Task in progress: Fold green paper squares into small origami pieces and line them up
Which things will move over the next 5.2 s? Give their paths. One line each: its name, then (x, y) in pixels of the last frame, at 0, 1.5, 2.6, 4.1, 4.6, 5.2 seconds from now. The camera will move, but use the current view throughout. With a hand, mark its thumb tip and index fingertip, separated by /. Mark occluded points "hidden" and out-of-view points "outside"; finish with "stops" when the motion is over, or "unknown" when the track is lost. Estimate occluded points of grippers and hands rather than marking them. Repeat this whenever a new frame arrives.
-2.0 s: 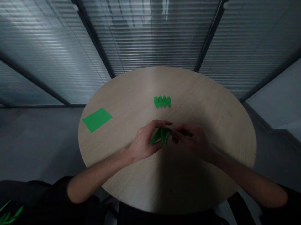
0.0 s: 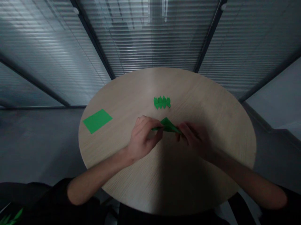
green origami piece: (167, 126) (172, 129) (172, 131) (173, 126) stops
left hand: (160, 129)/(164, 128) (168, 135)/(168, 133) (168, 133)/(164, 130) (163, 128)/(164, 127) (165, 129)/(162, 127) (162, 130)/(161, 125)
right hand: (178, 124)/(176, 138) (173, 136)/(173, 129) (173, 135)/(173, 133) (178, 133)/(175, 128) stops

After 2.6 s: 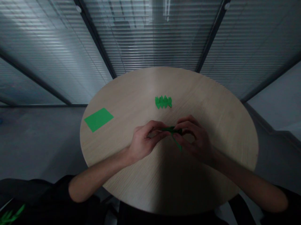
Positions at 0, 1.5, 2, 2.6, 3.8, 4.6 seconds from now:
left hand: (169, 133)/(165, 129) (164, 128)/(165, 126) (166, 129)/(163, 127) (163, 129)/(162, 125) (166, 129)/(165, 128) (167, 134)/(165, 130)
right hand: (174, 135)/(174, 133) (179, 133)/(177, 128) (181, 134)/(177, 130) (179, 133)/(176, 128) (180, 134)/(176, 131) (175, 138)/(171, 133)

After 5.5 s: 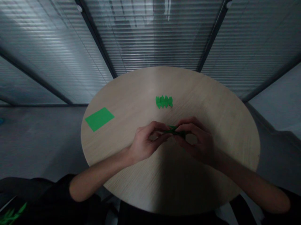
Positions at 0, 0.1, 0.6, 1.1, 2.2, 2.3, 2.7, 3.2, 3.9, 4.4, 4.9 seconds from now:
left hand: (170, 136)/(168, 131) (170, 135)/(168, 131) (169, 136)/(170, 131) (168, 133)/(168, 130) (165, 136)/(165, 136) (164, 136)/(165, 136) (169, 139)/(169, 135) (168, 138)/(169, 135) (171, 136)/(166, 134) (169, 134)/(164, 131) (171, 130)/(168, 122)
right hand: (175, 137)/(176, 133) (176, 136)/(176, 134) (177, 135)/(177, 134) (180, 136)/(177, 131) (177, 137)/(174, 127) (175, 137)/(173, 125) (174, 139)/(169, 131) (172, 140)/(172, 131) (174, 139)/(173, 138) (175, 138)/(171, 129) (172, 141)/(172, 129)

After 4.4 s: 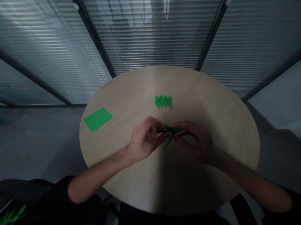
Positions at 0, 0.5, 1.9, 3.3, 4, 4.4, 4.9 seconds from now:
green origami piece: (171, 132) (170, 133) (172, 127) (175, 128) stops
left hand: (168, 134)/(164, 131) (170, 129)/(167, 122) (169, 135)/(171, 132) (169, 133)/(167, 133) (170, 136)/(170, 131) (169, 134)/(170, 133) (167, 134)/(167, 133)
right hand: (174, 138)/(170, 129) (172, 141)/(171, 129) (179, 134)/(174, 131) (179, 135)/(177, 133) (177, 136)/(175, 135) (179, 133)/(176, 131) (179, 132)/(177, 130)

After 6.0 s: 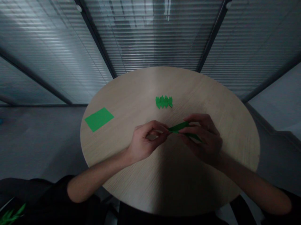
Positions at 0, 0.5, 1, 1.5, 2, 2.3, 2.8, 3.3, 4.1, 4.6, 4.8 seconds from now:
green origami piece: (179, 128) (178, 131) (178, 132) (179, 133) (179, 133) (179, 133) (181, 133) (183, 135) stops
left hand: (168, 135)/(166, 134) (174, 138)/(169, 133) (173, 138)/(166, 137) (174, 137)/(164, 137) (173, 139)/(165, 138) (174, 140)/(172, 134) (172, 139)/(174, 136) (174, 141)/(173, 138) (172, 136)/(173, 134) (171, 137)/(168, 133) (169, 134)/(169, 132)
right hand: (180, 134)/(180, 132) (179, 136)/(181, 135) (178, 135)/(182, 135) (178, 133)/(183, 136) (178, 133)/(185, 137) (178, 133)/(184, 137) (177, 134)/(184, 137) (177, 137)/(176, 135) (177, 134)/(179, 139) stops

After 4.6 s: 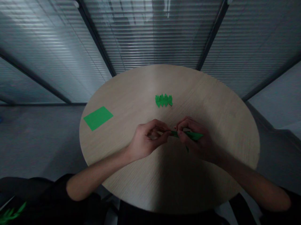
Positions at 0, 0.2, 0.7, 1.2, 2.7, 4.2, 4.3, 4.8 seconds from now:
green origami piece: (184, 134) (184, 134) (183, 134) (182, 133) (172, 129) (168, 137) (166, 137) (162, 136)
left hand: (170, 135)/(168, 131) (169, 132)/(168, 130) (172, 136)/(173, 132) (171, 133)/(169, 132) (168, 132)/(165, 129) (170, 142)/(173, 134) (172, 141)/(173, 135) (172, 138)/(172, 135)
right hand: (178, 132)/(180, 135) (179, 131)/(180, 135) (177, 132)/(179, 135) (177, 133)/(177, 135) (174, 134)/(179, 127) (176, 134)/(177, 135) stops

